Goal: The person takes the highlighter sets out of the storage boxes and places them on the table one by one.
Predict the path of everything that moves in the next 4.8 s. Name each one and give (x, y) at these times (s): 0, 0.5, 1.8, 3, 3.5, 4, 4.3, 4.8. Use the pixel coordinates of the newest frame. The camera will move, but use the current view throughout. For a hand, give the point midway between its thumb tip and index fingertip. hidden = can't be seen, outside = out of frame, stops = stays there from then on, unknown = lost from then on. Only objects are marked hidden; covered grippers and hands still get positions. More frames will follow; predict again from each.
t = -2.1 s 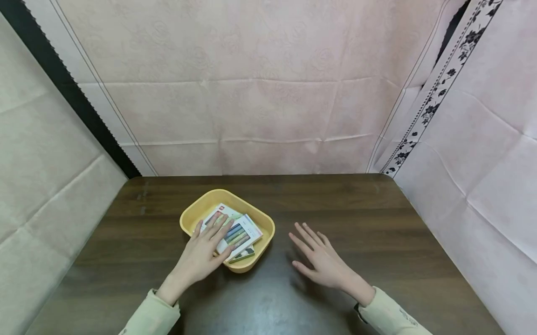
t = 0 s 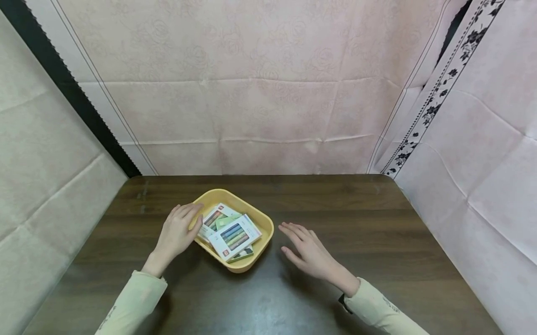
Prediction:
left hand: (201, 212) (199, 206) (197, 200) (201, 199) stops
right hand: (278, 237) (276, 236) (270, 236) (266, 232) (264, 229) (261, 227) stops

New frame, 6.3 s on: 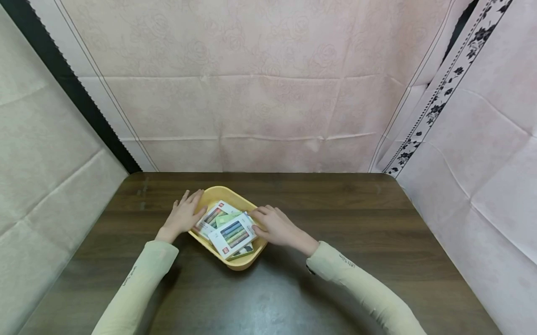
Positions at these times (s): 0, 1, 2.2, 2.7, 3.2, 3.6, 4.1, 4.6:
right hand: (248, 221) (246, 217) (243, 218) (240, 218) (238, 220) (238, 221) (236, 223) (235, 225)

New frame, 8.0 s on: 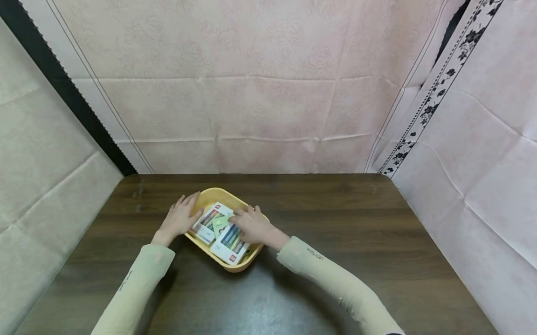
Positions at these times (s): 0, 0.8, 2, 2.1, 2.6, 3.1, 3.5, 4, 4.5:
white highlighter set box with blue-green pens: (232, 240) (234, 239) (236, 238) (236, 238) (237, 237) (239, 235) (240, 234) (241, 231) (244, 226)
right hand: (233, 227) (234, 224) (237, 219) (236, 219) (235, 219) (236, 218) (237, 216) (239, 214) (244, 208)

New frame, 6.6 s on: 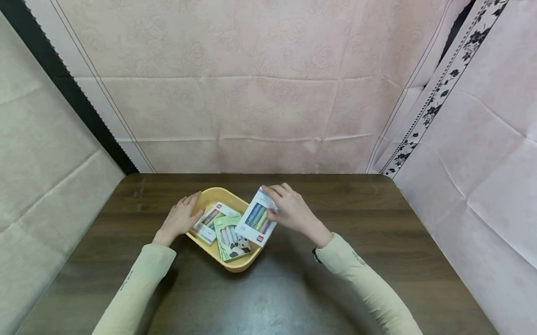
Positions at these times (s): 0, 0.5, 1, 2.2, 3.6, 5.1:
white highlighter set box with blue-green pens: (258, 218) (262, 219) (265, 220) (275, 220) (286, 221) (298, 224)
right hand: (263, 198) (267, 199) (270, 200) (279, 201) (288, 202) (298, 205)

